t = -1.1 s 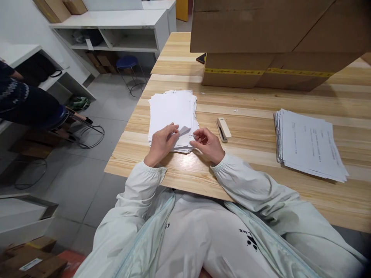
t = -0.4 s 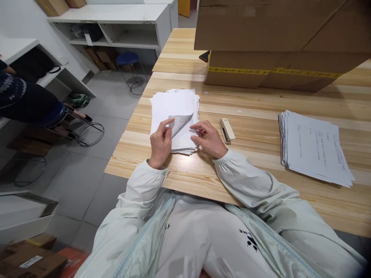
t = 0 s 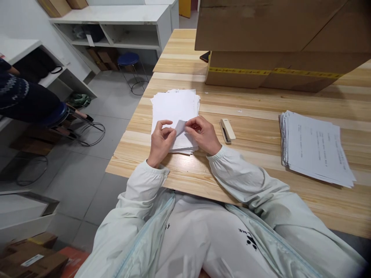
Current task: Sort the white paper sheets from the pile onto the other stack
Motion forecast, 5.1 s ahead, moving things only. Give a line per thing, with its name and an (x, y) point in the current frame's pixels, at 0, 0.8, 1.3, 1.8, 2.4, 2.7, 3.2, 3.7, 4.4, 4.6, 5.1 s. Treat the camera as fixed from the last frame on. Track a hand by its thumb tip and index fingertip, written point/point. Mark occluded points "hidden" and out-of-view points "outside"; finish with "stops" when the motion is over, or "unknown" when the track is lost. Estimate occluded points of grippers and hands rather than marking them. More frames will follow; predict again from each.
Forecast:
blank-faced set of white sheets: (175, 116) (176, 114) (177, 114) (173, 114) (188, 100) (209, 149) (221, 147) (208, 142) (239, 138) (237, 162) (246, 153)
left hand: (178, 131)/(172, 124) (189, 120)/(180, 124) (179, 131)/(180, 120) (159, 118)/(155, 111) (145, 117)/(146, 116) (185, 135)/(192, 141) (189, 134)/(205, 137) (187, 134)/(199, 131) (211, 148)/(219, 147) (232, 159)/(238, 154) (226, 153)/(223, 151)
right hand: (187, 128)/(187, 128) (184, 128)/(185, 131) (189, 120)/(193, 123) (191, 128)/(187, 127) (206, 129)/(205, 127) (224, 163)/(224, 158) (228, 167)/(227, 162) (310, 149)/(301, 158) (244, 163)/(258, 148) (248, 160)/(250, 159) (243, 160)/(246, 153)

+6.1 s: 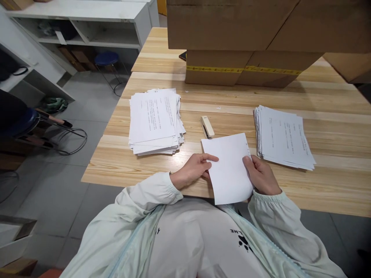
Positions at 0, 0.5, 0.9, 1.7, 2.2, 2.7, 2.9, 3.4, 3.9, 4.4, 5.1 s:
blank-faced set of white sheets: (230, 168) (231, 162) (227, 170) (210, 163) (325, 108) (283, 138) stops
left hand: (213, 167)/(220, 162) (213, 160)/(219, 153) (212, 160)/(218, 153) (192, 170)/(198, 164) (190, 152)/(192, 145) (162, 138)/(163, 132) (164, 138)/(163, 129) (162, 135)/(162, 129) (167, 135)/(162, 131) (140, 122)/(134, 108) (164, 137)/(166, 127)
right hand: (243, 157)/(248, 169) (266, 159)/(268, 150) (198, 112)/(194, 112) (244, 135)/(241, 126) (344, 141)/(333, 155) (252, 159)/(248, 142) (211, 144)/(212, 137) (174, 136)/(177, 129) (174, 126)/(173, 127) (174, 138)/(169, 127) (172, 128)/(167, 128)

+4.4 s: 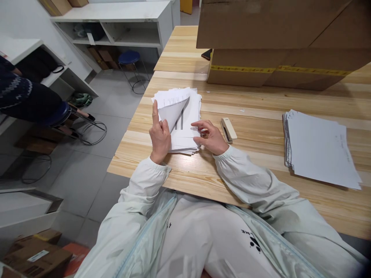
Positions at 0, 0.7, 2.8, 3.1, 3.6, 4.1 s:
set of white sheets with printed text: (173, 110) (176, 113) (220, 149) (206, 137) (206, 140) (217, 147)
left hand: (165, 120)/(160, 107) (185, 137)/(188, 127) unknown
right hand: (196, 139)/(191, 127) (194, 129)/(190, 127) (232, 145)/(227, 137) (211, 165)/(219, 134) (207, 168)/(223, 136) (216, 164)/(235, 131)

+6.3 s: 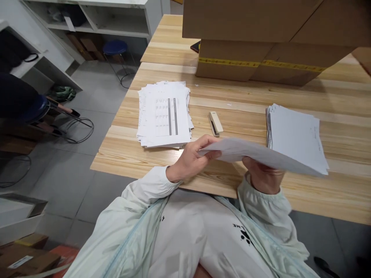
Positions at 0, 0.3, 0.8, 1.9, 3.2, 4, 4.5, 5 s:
set of white sheets with printed text: (255, 154) (261, 150) (256, 147) (239, 169) (233, 164) (230, 165) (256, 145) (302, 139)
left hand: (223, 152)/(224, 147) (225, 151)/(222, 146) (222, 147)/(219, 142) (218, 161)/(226, 158) (214, 152)/(222, 150) (210, 154)/(214, 155) (203, 154)/(210, 149) (165, 136)/(164, 130)
right hand: (244, 158)/(249, 153) (243, 153)/(248, 148) (245, 151)/(251, 147) (256, 156)/(264, 173) (214, 119)/(217, 120) (220, 105)/(219, 95) (280, 163)/(270, 167) (328, 145)/(323, 138)

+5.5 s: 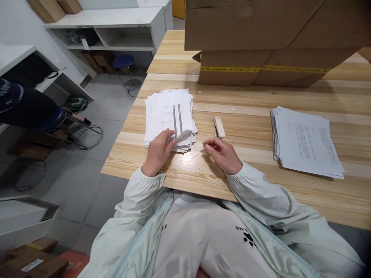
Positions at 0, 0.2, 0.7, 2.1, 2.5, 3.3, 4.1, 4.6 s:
set of white sheets with dark-striped table: (170, 118) (170, 118) (195, 135) (199, 137) (215, 136) (200, 136) (246, 140) (243, 142)
left hand: (176, 140)/(175, 135) (168, 137)/(170, 138) (196, 147)/(190, 141) (196, 140)/(196, 141) (174, 121)/(185, 118) (183, 124)/(191, 125) (219, 142)/(221, 141) (223, 142)/(217, 136)
right hand: (204, 146)/(203, 146) (202, 142)/(201, 143) (207, 142)/(193, 130) (201, 147)/(199, 141) (223, 143)/(224, 142) (249, 129)/(249, 146) (239, 148)/(246, 144) (237, 150)/(245, 142)

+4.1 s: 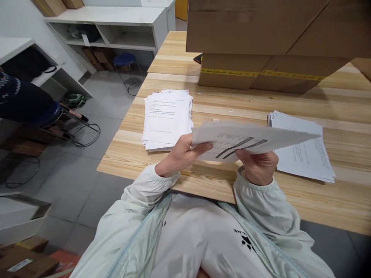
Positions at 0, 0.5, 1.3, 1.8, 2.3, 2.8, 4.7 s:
set of white sheets with dark-striped table: (243, 142) (240, 144) (242, 158) (237, 170) (235, 166) (234, 175) (300, 146)
left hand: (217, 143)/(219, 142) (220, 143)/(215, 137) (216, 154)/(214, 133) (227, 176)/(232, 171) (220, 169)/(228, 163) (220, 168)/(228, 162) (288, 142)/(275, 132)
right hand: (236, 150)/(243, 146) (234, 152)/(242, 145) (256, 154)/(253, 153) (249, 162)/(245, 166) (272, 162)/(273, 153) (203, 115)/(201, 112) (349, 152)/(337, 150)

